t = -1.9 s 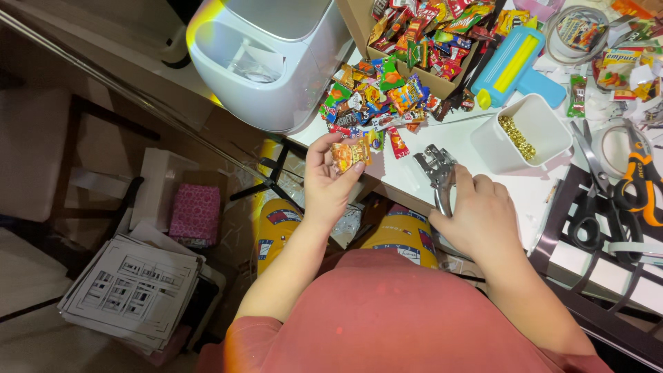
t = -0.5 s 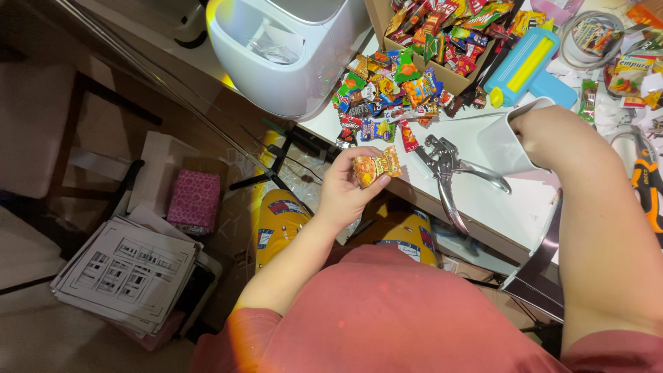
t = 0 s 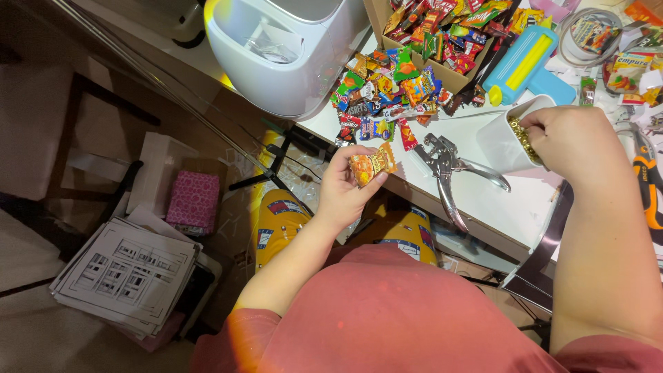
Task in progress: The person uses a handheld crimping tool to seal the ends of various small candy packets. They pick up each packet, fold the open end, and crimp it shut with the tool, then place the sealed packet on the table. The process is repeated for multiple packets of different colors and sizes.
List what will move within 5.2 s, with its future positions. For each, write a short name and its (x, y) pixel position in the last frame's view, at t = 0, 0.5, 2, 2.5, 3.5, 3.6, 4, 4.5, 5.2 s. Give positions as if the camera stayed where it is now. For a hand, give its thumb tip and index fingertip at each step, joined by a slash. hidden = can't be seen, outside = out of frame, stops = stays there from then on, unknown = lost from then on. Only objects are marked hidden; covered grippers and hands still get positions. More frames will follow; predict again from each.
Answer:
orange candy packet: (372, 165) (371, 164) (393, 174) (394, 174) (405, 174) (404, 173) (405, 174) (397, 177) (400, 178)
small gold eyelet: hidden hidden (458, 169) (470, 159) (423, 179) stops
left hand: (383, 176)/(370, 156) (382, 175)/(368, 155) (403, 185)/(391, 162) (406, 187)/(393, 164) (413, 185)/(405, 159) (413, 183)/(404, 157) (414, 185)/(403, 158) (408, 185)/(396, 161) (408, 190)/(399, 164)
right hand: (545, 127)/(526, 128) (527, 137)/(518, 133) (459, 175)/(465, 166) (473, 163)/(476, 158) (426, 175)/(429, 176) (424, 175)/(429, 176) (424, 175)/(427, 175) (410, 184)/(414, 178) (434, 182)/(430, 171)

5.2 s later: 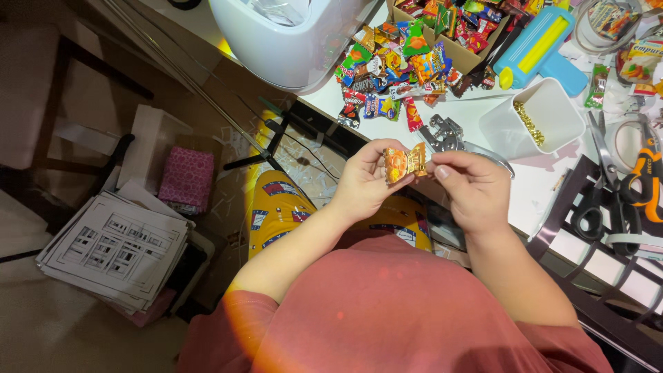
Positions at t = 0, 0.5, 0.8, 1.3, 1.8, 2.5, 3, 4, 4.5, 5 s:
orange candy packet: (405, 163) (410, 174) (409, 174) (407, 174) (411, 172) (412, 170) (411, 165) (410, 164) (408, 174) (390, 163)
small gold eyelet: (429, 167) hidden hidden hidden hidden (424, 180) (430, 172) (425, 170) hidden hidden
left hand: (413, 176)/(405, 148) (411, 182)/(407, 159) (410, 183)/(407, 158) (410, 183)/(406, 160) (415, 183)/(409, 158) (418, 182)/(409, 157) (419, 177)/(410, 153) (415, 173)/(407, 148) (403, 179)/(406, 160) (394, 161)/(406, 153)
right hand: (440, 168)/(437, 157) (430, 171)/(430, 174) (429, 170)/(429, 175) (430, 171)/(425, 171) (431, 175)/(428, 175) (430, 171)/(431, 173) (440, 169)/(437, 166) (428, 175)/(427, 167) (418, 172)/(422, 170) (412, 168)/(412, 174)

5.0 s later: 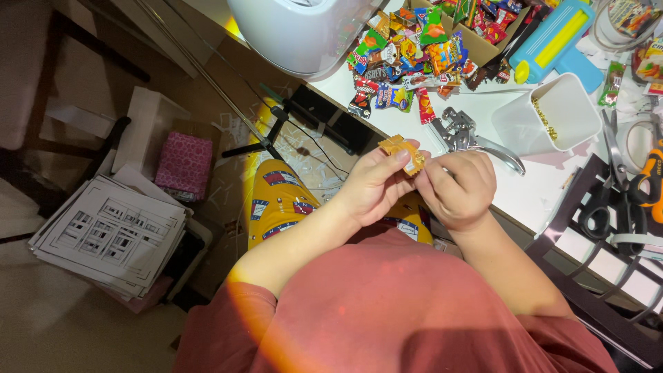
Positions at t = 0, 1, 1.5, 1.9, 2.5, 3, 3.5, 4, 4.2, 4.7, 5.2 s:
orange candy packet: (402, 153) (394, 156) (388, 149) (389, 143) (370, 124) (377, 135) (374, 138) (379, 118) (376, 112) (391, 127) (401, 125)
metal crimping pliers: (462, 136) (462, 136) (467, 143) (469, 144) (415, 183) (407, 182) (406, 186) (409, 172) (404, 169) (406, 171) (409, 172)
left hand: (406, 152)/(417, 144) (399, 167)/(405, 146) (394, 160)/(400, 143) (393, 151)/(393, 134) (376, 136)/(388, 121) (382, 145)/(392, 130) (381, 146)/(392, 134) (415, 188)/(425, 169) (422, 190)/(423, 158) (426, 203)/(430, 167) (432, 203)/(425, 173)
right hand: (425, 159)/(424, 165) (441, 160)/(448, 144) (446, 181)/(493, 140) (454, 197)/(494, 140) (474, 238)/(405, 209) (473, 234)/(395, 205) (471, 239)/(407, 214) (427, 235)/(399, 193) (411, 216)/(401, 188) (398, 210)/(393, 189) (387, 212)/(386, 186)

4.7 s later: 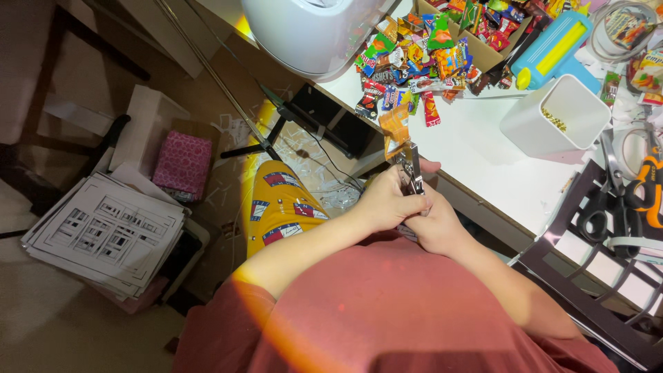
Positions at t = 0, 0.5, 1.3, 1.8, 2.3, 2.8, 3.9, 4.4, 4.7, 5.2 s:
orange candy packet: (396, 130) (405, 128) (398, 123) (381, 131) (377, 116) (408, 85) (402, 81) stops
metal crimping pliers: (410, 172) (414, 173) (415, 178) (422, 187) (470, 155) (474, 144) stops
green and yellow candy packet: hidden hidden hidden hidden hidden hidden (495, 24) (398, 154) stops
left hand: (429, 204)/(433, 169) (436, 204)/(428, 175) (416, 192)/(417, 144) (379, 139)/(396, 120) (378, 127)/(385, 115) (417, 103)/(399, 76) (390, 157)/(393, 139) (399, 158)/(405, 137) (384, 154)/(404, 137) (392, 160)/(401, 133)
right hand: (400, 211)/(395, 191) (390, 213)/(389, 187) (401, 223)/(396, 197) (469, 248)/(396, 208) (463, 204)/(495, 153) (458, 187)/(494, 148) (467, 70)/(487, 39) (425, 200)/(430, 170) (452, 201)/(497, 148) (462, 200)/(501, 147)

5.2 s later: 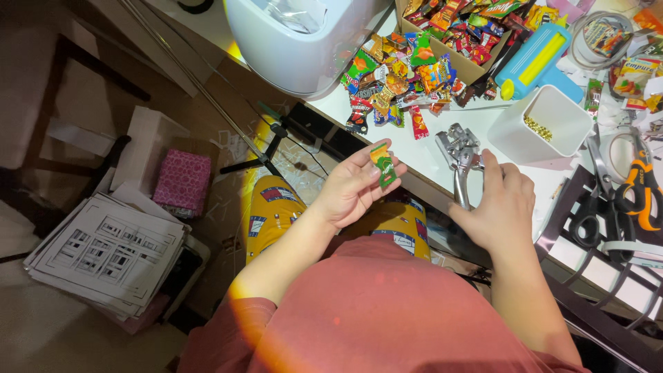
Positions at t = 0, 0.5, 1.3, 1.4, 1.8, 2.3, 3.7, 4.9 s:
metal crimping pliers: (462, 154) (443, 187) (420, 207) (420, 209) (420, 216) (412, 215) (406, 213) (408, 218)
green and yellow candy packet: (384, 167) (376, 155) (383, 169) (385, 172) (388, 180) (392, 181) stops
left hand: (380, 172)/(388, 145) (381, 169)/(367, 134) (370, 166)/(398, 142) (374, 168)/(405, 149) (377, 176)/(410, 166) (386, 177)/(416, 172) (384, 180)/(407, 173) (384, 184)/(413, 170)
right hand: (452, 207)/(487, 154) (491, 244)/(408, 193) (487, 267)/(392, 214) (490, 263)/(393, 218) (490, 263)/(402, 241) (487, 257)/(401, 244) (463, 259)/(390, 232) (484, 254)/(394, 242)

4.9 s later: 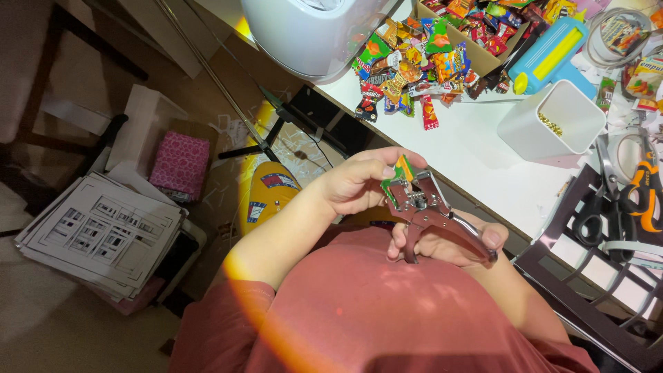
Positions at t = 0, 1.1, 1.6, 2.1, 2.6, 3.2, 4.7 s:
metal crimping pliers: (423, 207) (465, 136) stops
green and yellow candy packet: (399, 175) (387, 161) (391, 166) (387, 164) (389, 167) (396, 171) (388, 176)
left hand: (394, 173)/(424, 161) (385, 177)/(384, 132) (387, 179)/(392, 151) (386, 176)/(385, 148) (386, 178)/(389, 151) (397, 182)/(389, 150) (382, 184)/(384, 152)
right hand: (496, 247)/(402, 232) (529, 143)/(533, 126) (559, 135)/(547, 137) (557, 140)/(552, 143) (566, 120)/(550, 122) (421, 169)/(426, 164) (403, 168)/(407, 145)

